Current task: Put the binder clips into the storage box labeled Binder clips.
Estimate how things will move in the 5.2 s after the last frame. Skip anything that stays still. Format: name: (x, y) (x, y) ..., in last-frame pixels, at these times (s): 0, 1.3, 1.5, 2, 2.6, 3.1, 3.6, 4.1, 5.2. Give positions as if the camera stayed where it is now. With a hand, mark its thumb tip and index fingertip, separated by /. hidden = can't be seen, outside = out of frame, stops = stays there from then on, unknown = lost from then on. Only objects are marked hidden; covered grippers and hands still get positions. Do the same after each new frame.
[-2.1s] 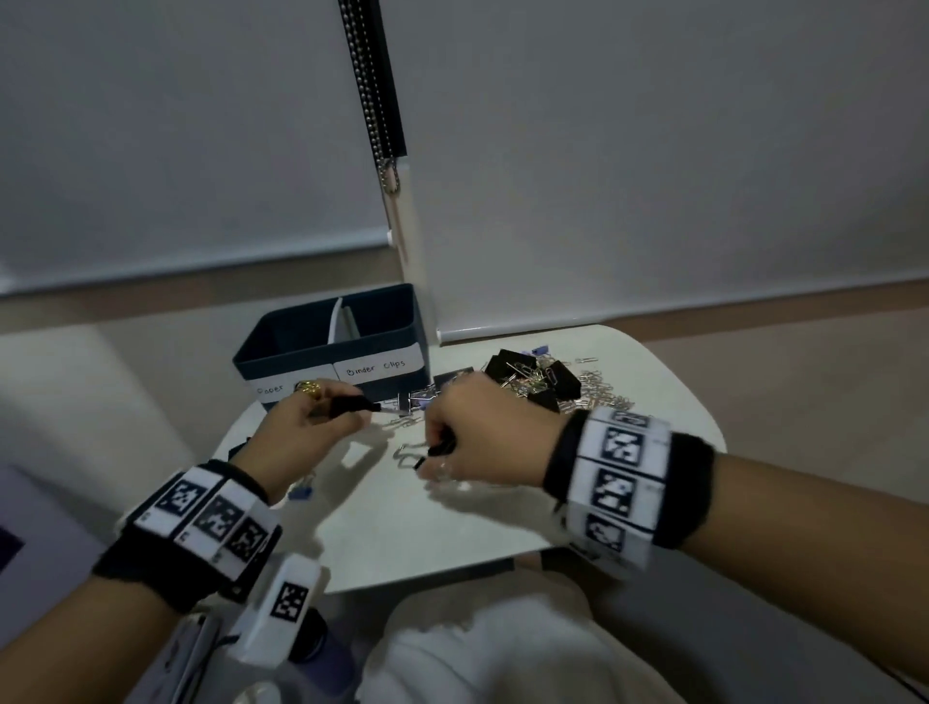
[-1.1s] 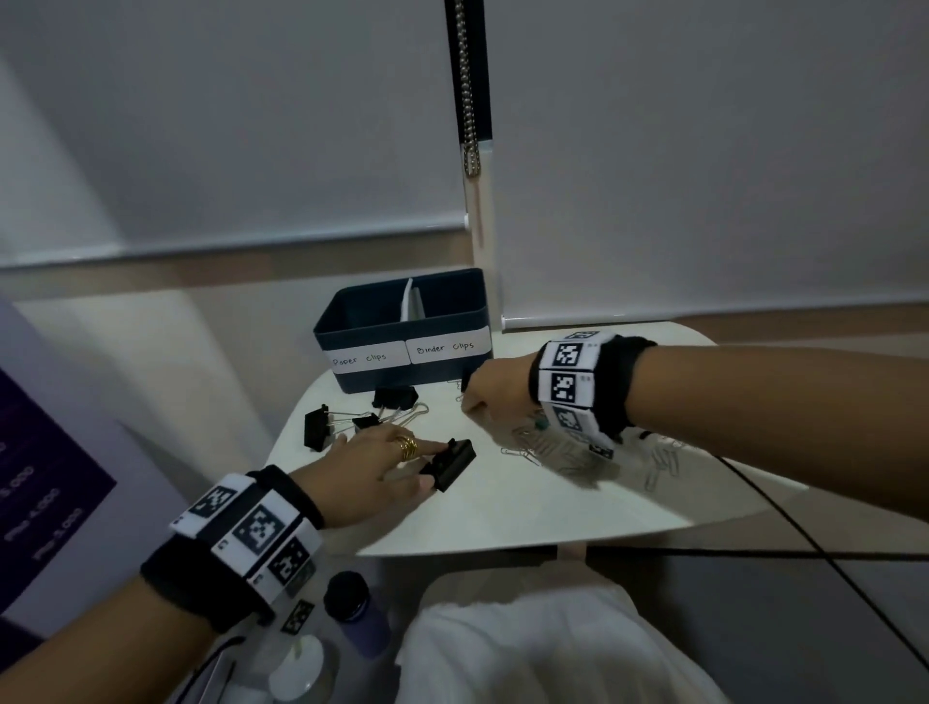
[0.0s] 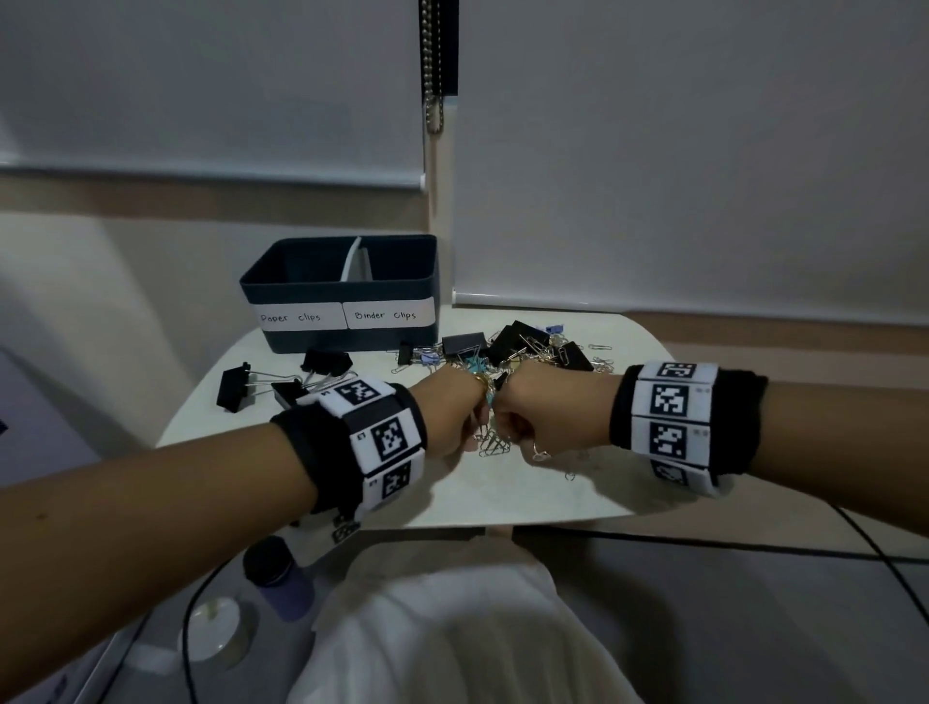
black binder clip: hidden (503, 344) (503, 344) (508, 350) (397, 390) stops
black binder clip: (575, 357) (575, 357) (562, 388) (573, 364) stops
left hand: (462, 420)/(478, 419) (365, 364)/(384, 354) (389, 451)/(399, 408) (376, 471)/(392, 407) (381, 461)/(370, 406) (500, 443)/(502, 442) (471, 446)/(492, 439) (369, 333)/(386, 331) (278, 287)/(288, 257)
right hand: (522, 430)/(513, 441) (532, 332)/(516, 344) (570, 395)/(541, 377) (504, 375)/(487, 350) (454, 371)/(449, 352) (565, 451)/(585, 435) (609, 454)/(567, 437) (596, 439)/(570, 438) (304, 256)/(310, 261)

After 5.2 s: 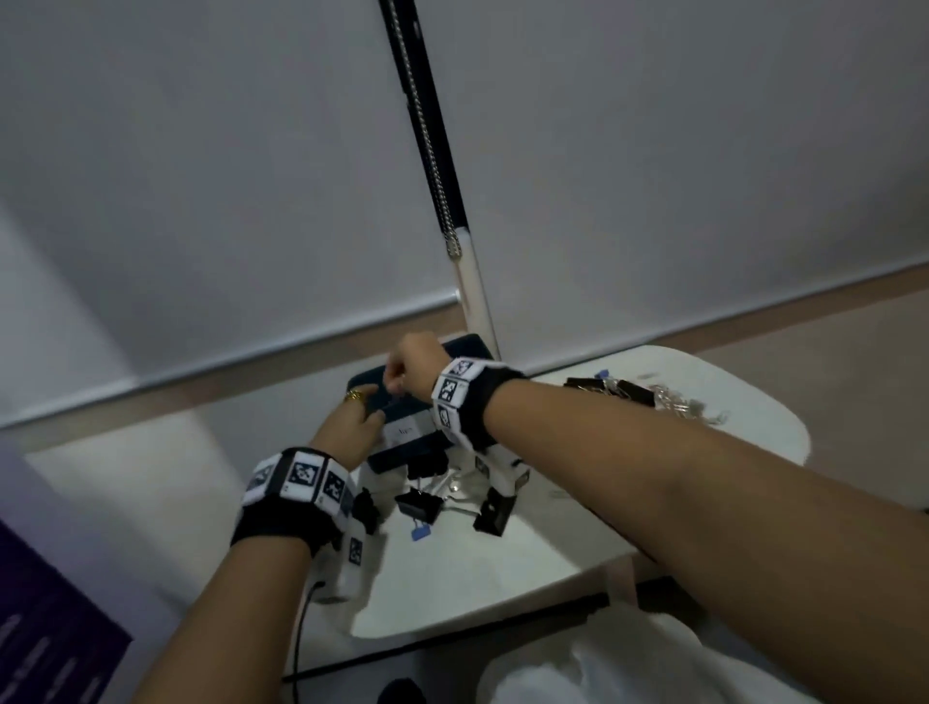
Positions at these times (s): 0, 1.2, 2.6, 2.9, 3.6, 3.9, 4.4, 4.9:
left hand: (380, 411)/(376, 386) (389, 479)/(382, 484) (363, 376)/(359, 372) (374, 386)/(372, 384) (376, 400)/(382, 388) (373, 408)/(367, 383) (566, 454)/(572, 439) (622, 482)/(624, 480)
right hand: (396, 379)/(398, 382) (480, 431)/(494, 427) (483, 435)/(496, 434) (495, 437)/(494, 446) (460, 420)/(457, 422) (383, 377)/(382, 376) (617, 414)/(609, 419) (676, 452)/(680, 471)

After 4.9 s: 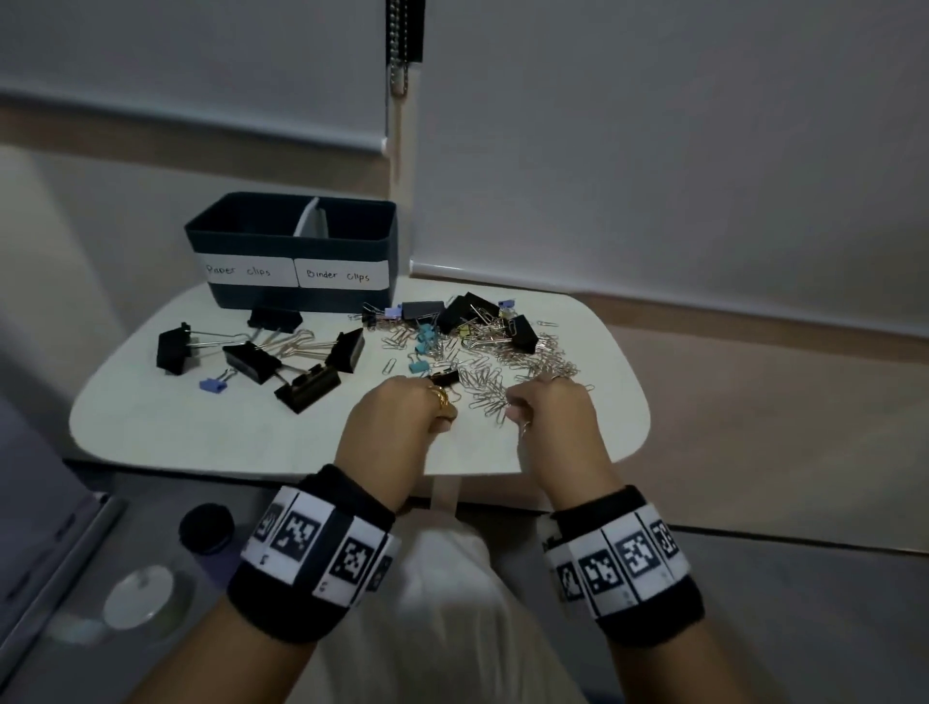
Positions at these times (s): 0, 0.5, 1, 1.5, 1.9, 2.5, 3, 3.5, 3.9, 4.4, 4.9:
silver paper clips: hidden hidden hidden hidden hidden hidden hidden (558, 368) (421, 255) hidden hidden
left hand: (447, 412)/(454, 410) (429, 414)/(447, 417) (265, 203)/(277, 200) (252, 212)/(241, 222) (222, 217)/(235, 212) (361, 311)/(386, 291) (511, 418)/(487, 406) (496, 383)/(494, 374) (336, 200)/(334, 199) (231, 207)/(224, 193) (373, 320)/(394, 331)
right hand: (520, 405)/(514, 424) (525, 405)/(518, 413) (505, 390)/(501, 404) (508, 367)/(495, 341) (253, 179)/(273, 200) (424, 283)/(421, 280) (572, 383)/(572, 401) (572, 358)/(555, 364) (416, 236)/(419, 250) (253, 196)/(264, 198) (422, 300)/(410, 287)

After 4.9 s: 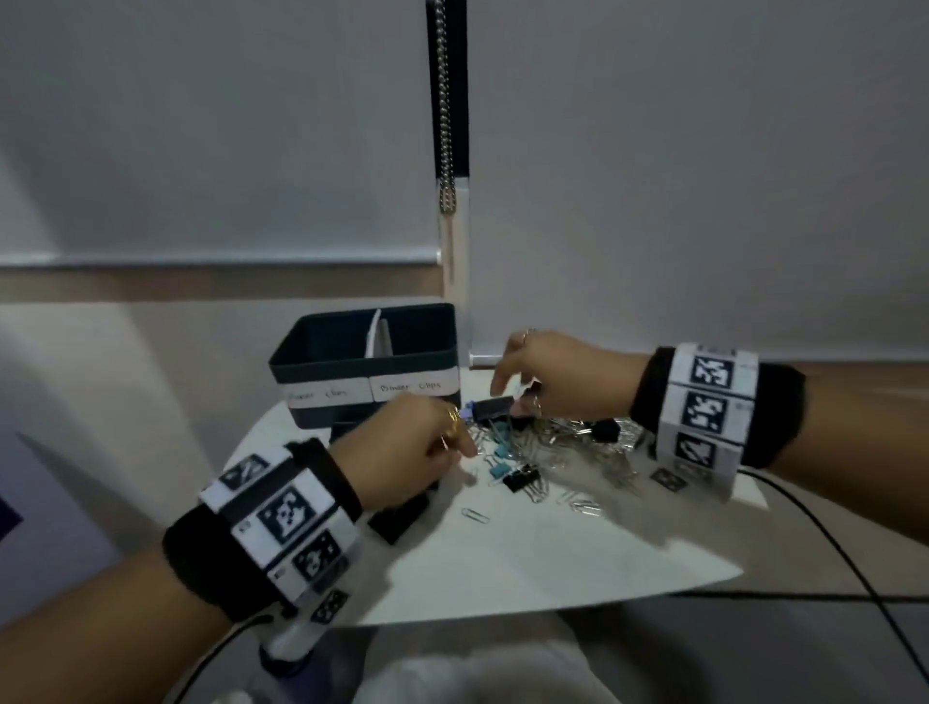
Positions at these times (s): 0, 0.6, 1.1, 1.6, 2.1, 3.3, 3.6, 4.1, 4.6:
left hand: (463, 440)/(483, 448) (476, 505)/(480, 530) (480, 515)/(491, 506) (345, 331)/(351, 345) (317, 319)/(324, 313) (594, 473)/(605, 479) (441, 344)/(432, 342) (323, 324)/(322, 329) (523, 476)/(528, 451)
right hand: (506, 411)/(488, 396) (570, 466)/(556, 476) (573, 470)/(565, 476) (421, 311)/(430, 316) (368, 318)/(365, 318) (650, 429)/(637, 432) (485, 346)/(491, 351) (348, 310)/(365, 314) (585, 452)/(538, 474)

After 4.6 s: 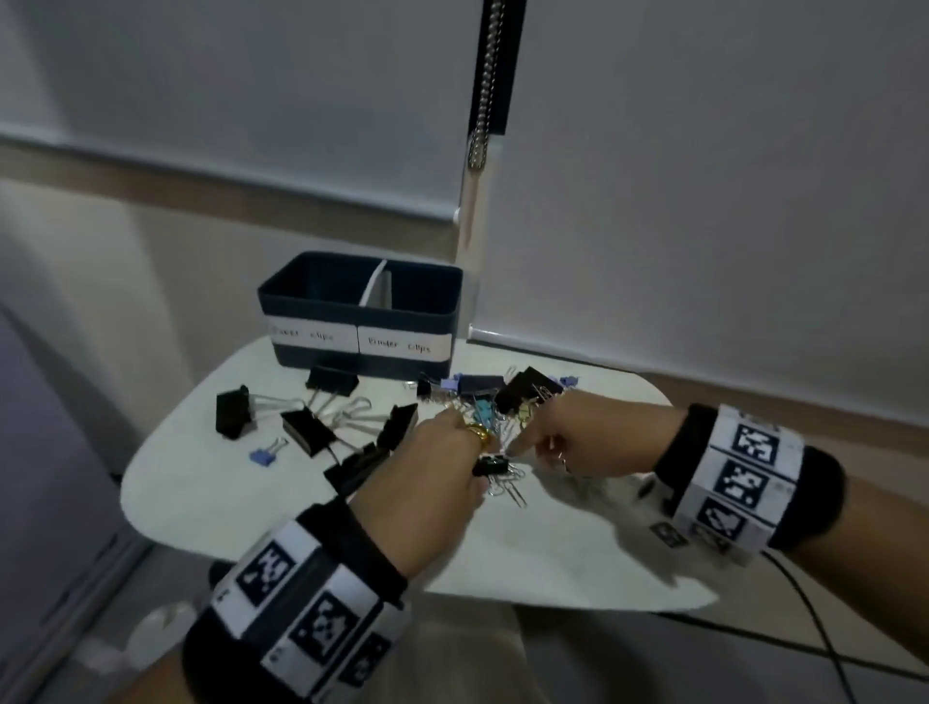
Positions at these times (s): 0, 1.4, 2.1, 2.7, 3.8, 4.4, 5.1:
small black binder clip: (491, 466) hidden hidden (406, 468) stops
left hand: (492, 460)/(503, 436) (432, 496)/(428, 470) (445, 465)/(445, 437) (486, 488)/(492, 472) (325, 280)/(329, 273) (591, 526)/(564, 480) (491, 389)/(486, 382)
right hand: (563, 449)/(510, 462) (475, 426)/(423, 424) (523, 467)/(479, 475) (520, 491)/(513, 486) (372, 293)/(379, 277) (606, 477)/(599, 469) (589, 427)/(580, 431)

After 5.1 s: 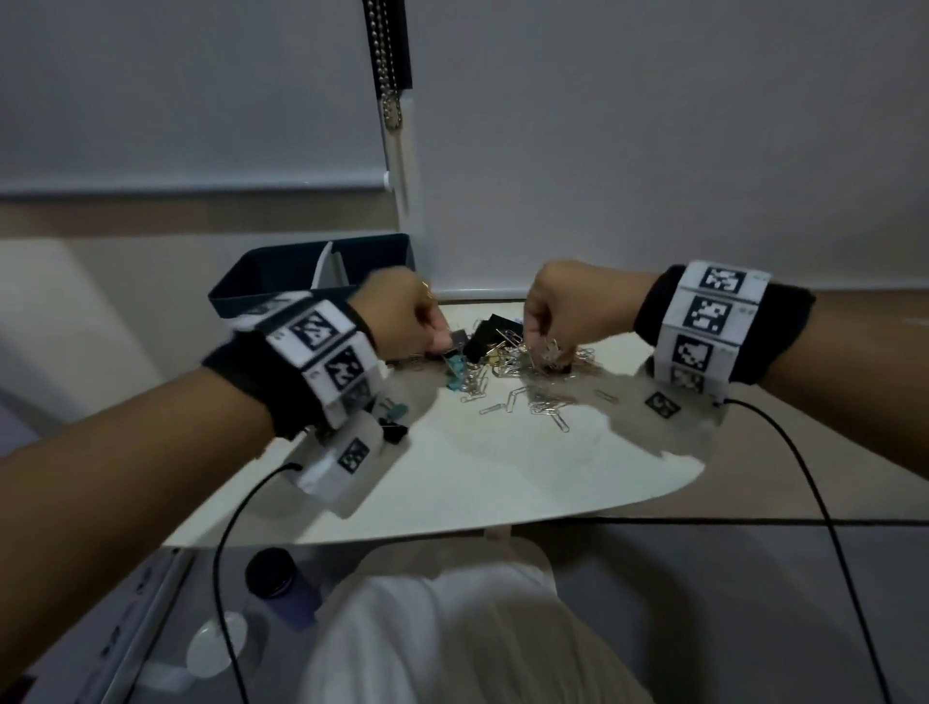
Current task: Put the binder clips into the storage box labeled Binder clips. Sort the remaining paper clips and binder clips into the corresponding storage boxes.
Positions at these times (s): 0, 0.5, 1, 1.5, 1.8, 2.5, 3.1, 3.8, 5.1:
silver paper clips: hidden hidden hidden hidden (512, 426) (509, 412) (308, 264) hidden hidden
silver paper clips: hidden hidden hidden hidden (541, 421) (535, 417) (368, 273) hidden hidden
left hand: (449, 339)/(444, 334) (236, 261)/(229, 258) (301, 247)/(305, 226) (541, 403)/(542, 397) (500, 431)/(507, 422) (486, 411)/(487, 412) (308, 270)/(298, 280) (296, 273)/(292, 248) (476, 449)/(494, 450)
right hand: (548, 354)/(537, 358) (245, 244)/(257, 245) (371, 254)/(367, 251) (600, 410)/(587, 418) (545, 423)/(543, 407) (550, 395)/(533, 402) (386, 275)/(380, 284) (400, 265)/(399, 255) (581, 432)/(566, 407)

